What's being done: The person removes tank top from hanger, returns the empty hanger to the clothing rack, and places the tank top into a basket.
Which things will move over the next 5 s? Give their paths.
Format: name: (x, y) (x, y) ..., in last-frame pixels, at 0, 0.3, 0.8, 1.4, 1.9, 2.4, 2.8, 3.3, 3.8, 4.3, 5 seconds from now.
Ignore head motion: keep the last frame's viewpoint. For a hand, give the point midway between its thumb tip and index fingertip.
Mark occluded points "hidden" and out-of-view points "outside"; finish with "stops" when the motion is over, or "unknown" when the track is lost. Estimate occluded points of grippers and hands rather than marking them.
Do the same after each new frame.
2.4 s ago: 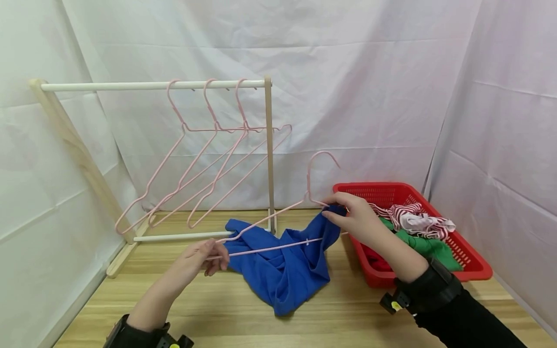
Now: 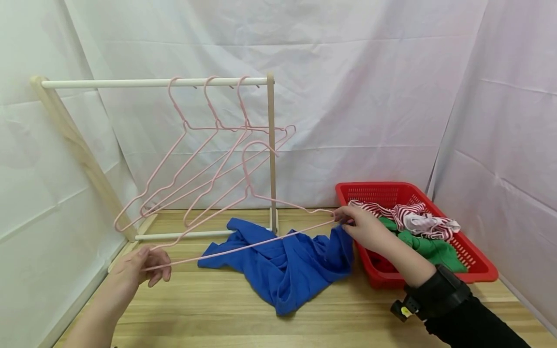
pink wire hanger: (251, 218) (249, 218) (257, 215) (264, 217) (254, 217) (224, 204) (203, 189) (155, 175) (110, 174) (79, 185) (124, 176)
left hand: (154, 260) (154, 261) (168, 260) (183, 255) (159, 254) (127, 244) (109, 235) (80, 245) (61, 256) (52, 262) (59, 247)
right hand: (339, 222) (334, 221) (344, 213) (354, 213) (348, 221) (341, 220) (336, 227) (322, 242) (315, 250) (315, 254) (314, 257)

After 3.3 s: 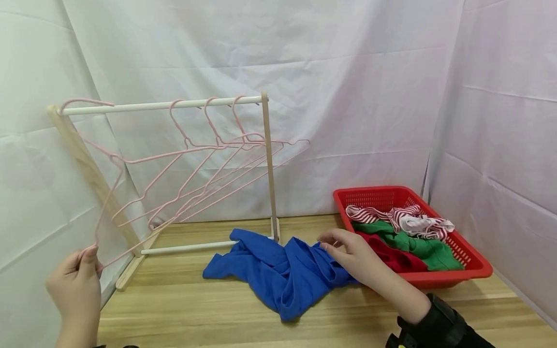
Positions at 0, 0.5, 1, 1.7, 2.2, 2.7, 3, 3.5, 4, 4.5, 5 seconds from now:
pink wire hanger: (161, 189) (119, 190) (91, 200) (132, 191) (150, 172) (160, 157) (164, 158) (153, 158) (160, 168) (166, 171) (168, 171)
left hand: (93, 257) (75, 268) (66, 274) (73, 260) (84, 238) (95, 222) (101, 218) (93, 218) (94, 225) (104, 229) (105, 222)
right hand: (320, 245) (314, 254) (314, 257) (314, 260) (305, 254) (300, 252) (297, 253) (296, 254) (296, 255) (294, 257) (292, 247)

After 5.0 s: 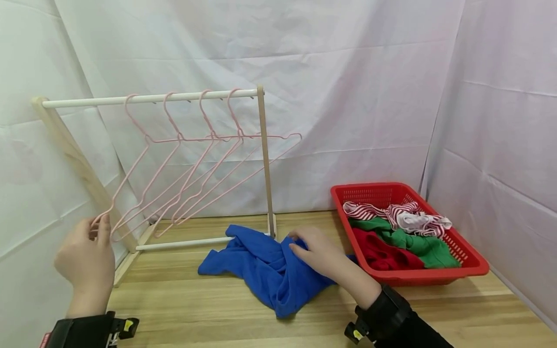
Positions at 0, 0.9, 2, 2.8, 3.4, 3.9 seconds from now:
left hand: (96, 219) (110, 213) (218, 241) (242, 254) (251, 268) (255, 277)
right hand: (289, 244) (288, 244) (279, 263) (280, 279) (286, 280) (291, 279)

